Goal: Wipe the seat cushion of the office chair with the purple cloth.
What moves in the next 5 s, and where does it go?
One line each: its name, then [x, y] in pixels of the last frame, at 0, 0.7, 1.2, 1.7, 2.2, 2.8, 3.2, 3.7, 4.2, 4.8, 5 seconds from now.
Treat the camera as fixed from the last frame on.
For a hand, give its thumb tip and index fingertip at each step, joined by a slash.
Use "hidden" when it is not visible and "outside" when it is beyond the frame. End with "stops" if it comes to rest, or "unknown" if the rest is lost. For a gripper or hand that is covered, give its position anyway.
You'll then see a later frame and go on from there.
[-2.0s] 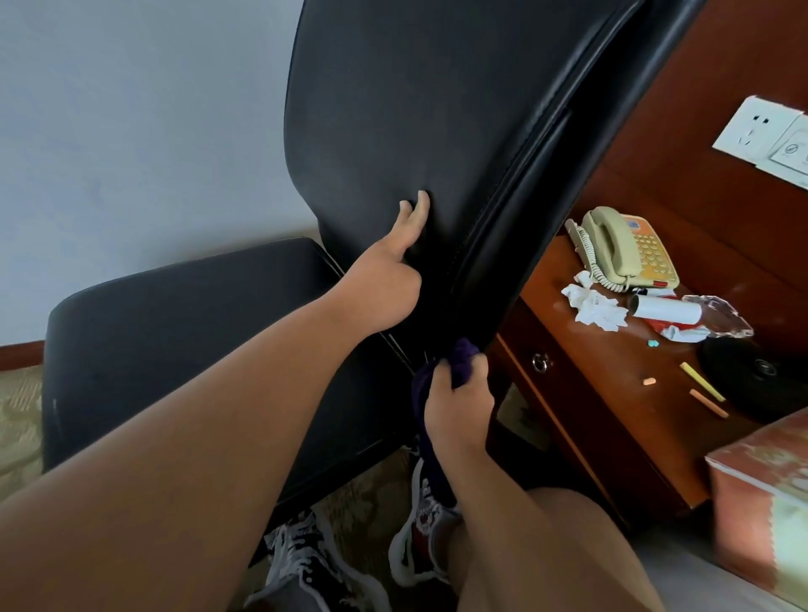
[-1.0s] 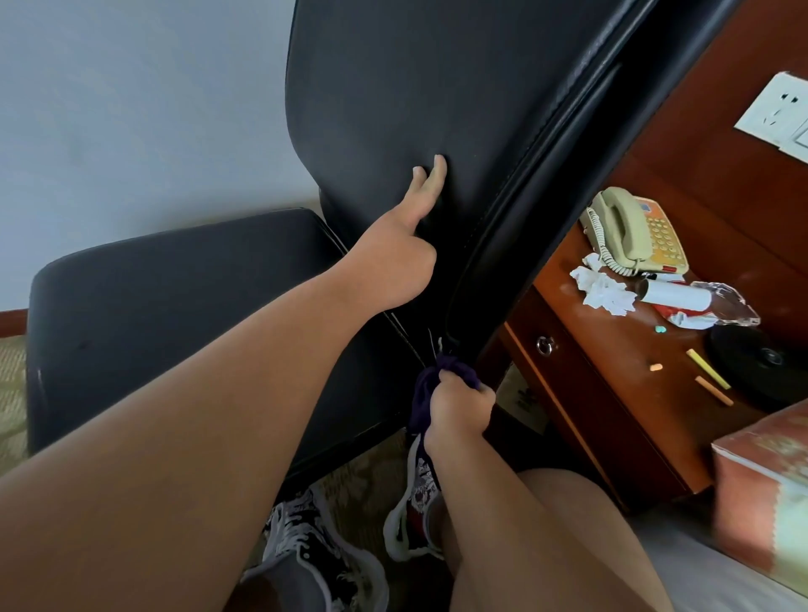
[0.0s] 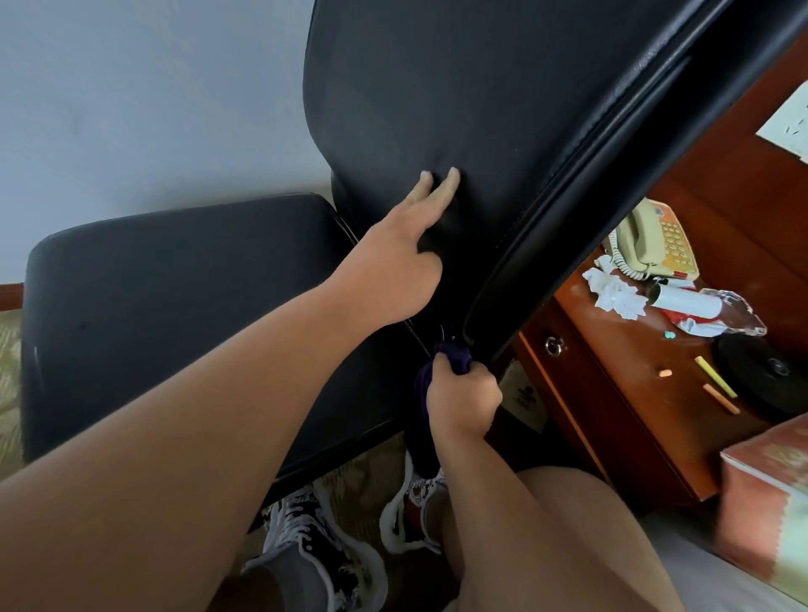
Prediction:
purple cloth: [436, 372] [426, 363] [429, 369] [437, 368] [431, 357] [438, 371] [446, 370] [443, 350] [438, 337] [452, 352] [456, 358]
left hand: [418, 259]/[451, 164] [366, 390]/[346, 337] stops
right hand: [447, 352]/[445, 370] [440, 343]/[440, 357] [447, 350]/[445, 364] [460, 353]/[459, 358] [448, 327]/[449, 352] [466, 344]/[460, 362] [468, 349]/[468, 361] [450, 325]/[455, 337] [439, 320]/[441, 331] [461, 352]/[470, 335] [470, 346]/[480, 331]

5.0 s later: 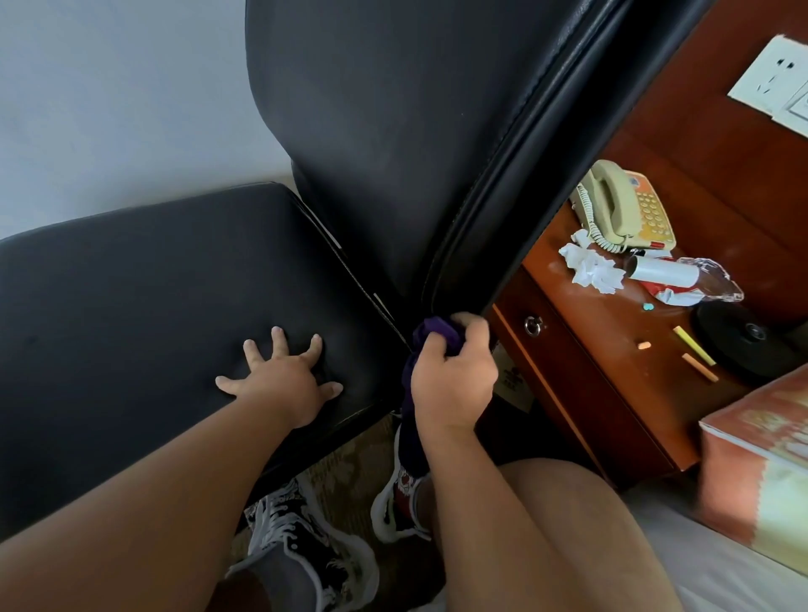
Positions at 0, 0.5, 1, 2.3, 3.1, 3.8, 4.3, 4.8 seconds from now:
purple cloth: [427, 346] [443, 350] [420, 349] [392, 319] [375, 308] [383, 285] [388, 299] [367, 280]
left hand: [339, 380]/[318, 332] [340, 379]/[320, 331] [341, 380]/[320, 331] [339, 381]/[321, 330] [350, 368]/[328, 323] [355, 361]/[331, 317] stops
right hand: [441, 332]/[450, 316] [443, 364]/[461, 355] [425, 335]/[430, 344] [391, 326]/[397, 330] [375, 317]/[378, 315] [382, 298]/[390, 295] [384, 317]/[398, 308] [371, 295]/[378, 287]

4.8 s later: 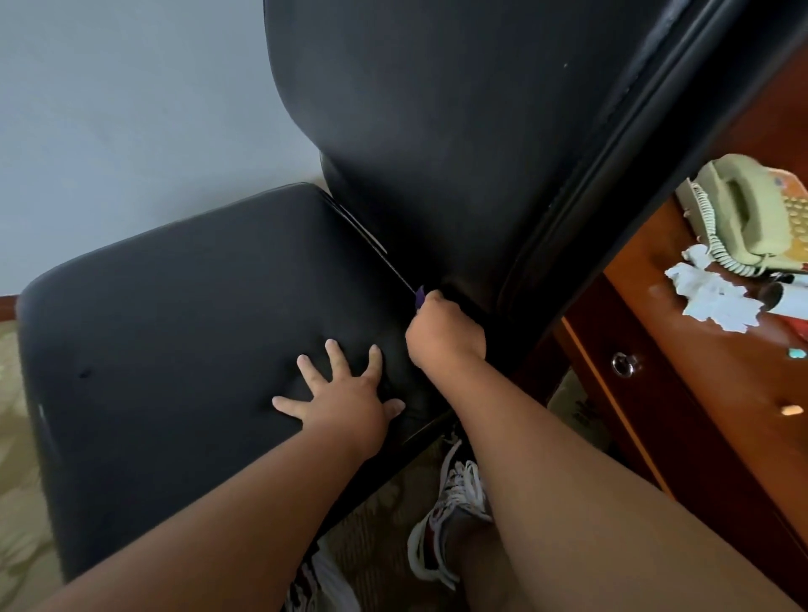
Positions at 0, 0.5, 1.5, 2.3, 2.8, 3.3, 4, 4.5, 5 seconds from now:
purple cloth: [420, 299] [443, 333] [424, 293] [416, 294] [380, 251] [397, 320] [387, 320] [402, 301] [389, 284]
left hand: [399, 393]/[375, 339] [341, 388]/[293, 322] [344, 379]/[299, 325] [341, 383]/[300, 329] [335, 389]/[301, 335] [333, 390]/[299, 332] [346, 377]/[303, 326] [335, 387]/[301, 334] [328, 391]/[299, 337]
right hand: [424, 316]/[432, 306] [440, 348]/[453, 342] [426, 304]/[439, 300] [415, 300]/[429, 299] [381, 260]/[390, 259] [378, 278]/[380, 292] [380, 345]/[389, 292] [384, 317]/[401, 298] [389, 299]/[397, 290]

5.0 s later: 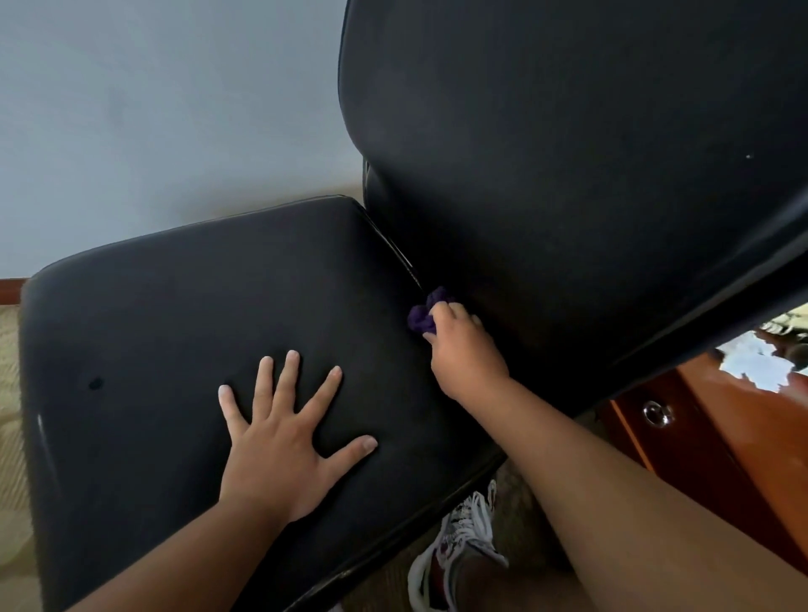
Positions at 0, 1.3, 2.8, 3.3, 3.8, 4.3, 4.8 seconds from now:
purple cloth: [428, 314] [422, 322] [388, 280] [411, 302] [377, 264] [413, 324] [392, 277]
right hand: [428, 330]/[435, 320] [405, 335]/[427, 301] [389, 289]/[393, 271] [412, 317]/[414, 298] [386, 274]/[382, 250] [417, 333]/[419, 317] [395, 283]/[400, 279]

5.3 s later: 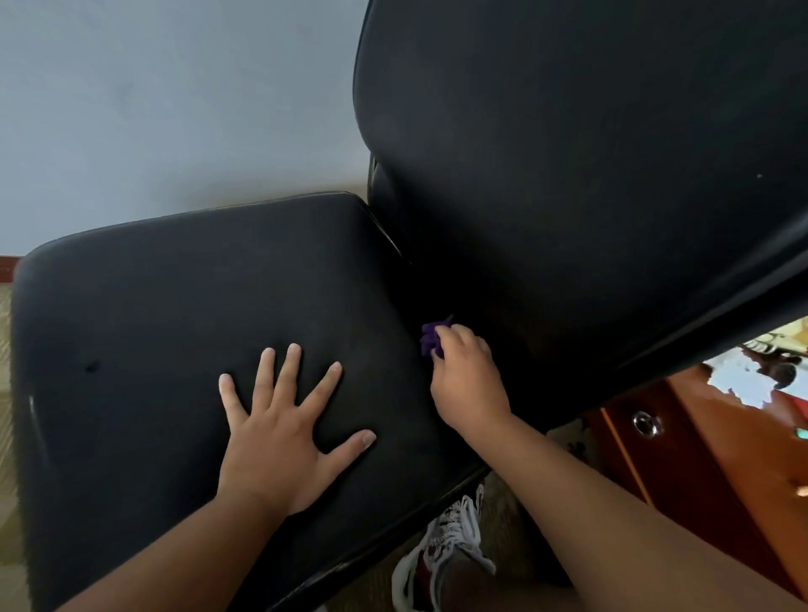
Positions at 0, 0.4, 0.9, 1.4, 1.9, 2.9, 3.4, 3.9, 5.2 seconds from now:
purple cloth: [433, 338] [386, 262] [455, 372] [393, 277] [430, 338] [392, 280] [461, 389] [541, 474] [532, 394]
left hand: [369, 430]/[333, 371] [372, 424]/[336, 369] [367, 431]/[333, 366] [365, 433]/[334, 370] [370, 428]/[334, 364] [359, 433]/[331, 367] [363, 434]/[331, 367] [378, 425]/[337, 360] [386, 419]/[342, 357]
right hand: [436, 352]/[433, 334] [391, 271]/[394, 266] [457, 383]/[462, 372] [397, 291]/[401, 277] [432, 344]/[440, 339] [397, 291]/[395, 274] [455, 395]/[467, 392] [542, 426]/[568, 430] [529, 381]/[536, 386]

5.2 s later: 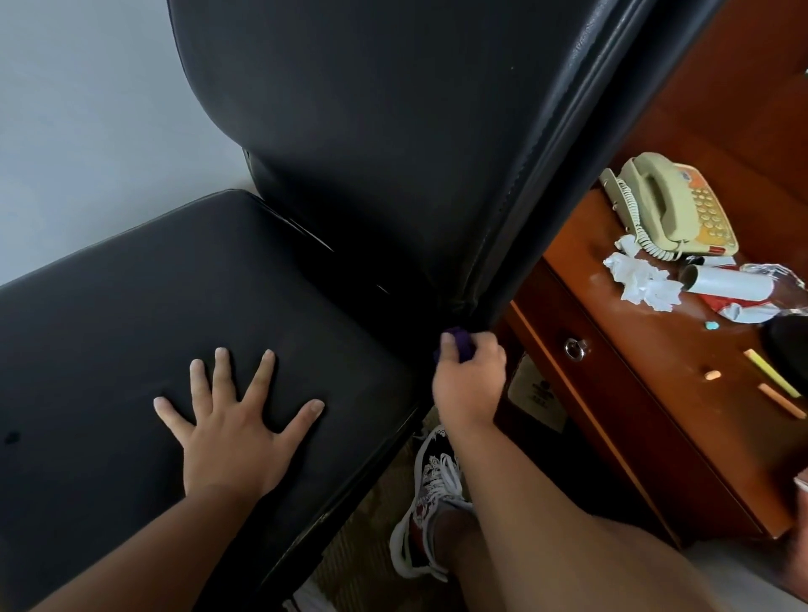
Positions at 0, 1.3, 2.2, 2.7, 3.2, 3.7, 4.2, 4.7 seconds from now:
purple cloth: [458, 344] [418, 363] [428, 331] [391, 376] [430, 331] [434, 386] [385, 362] [403, 378]
left hand: [315, 398]/[267, 351] [318, 394]/[267, 348] [327, 385]/[275, 346] [326, 384]/[274, 345] [328, 383]/[275, 345] [325, 383]/[272, 344] [321, 389]/[271, 346] [319, 392]/[270, 348]
right hand: [452, 333]/[462, 336] [409, 360]/[422, 357] [421, 322]/[435, 332] [376, 370]/[397, 378] [422, 319]/[436, 329] [445, 335]/[452, 331] [365, 360]/[382, 319] [378, 375]/[397, 371]

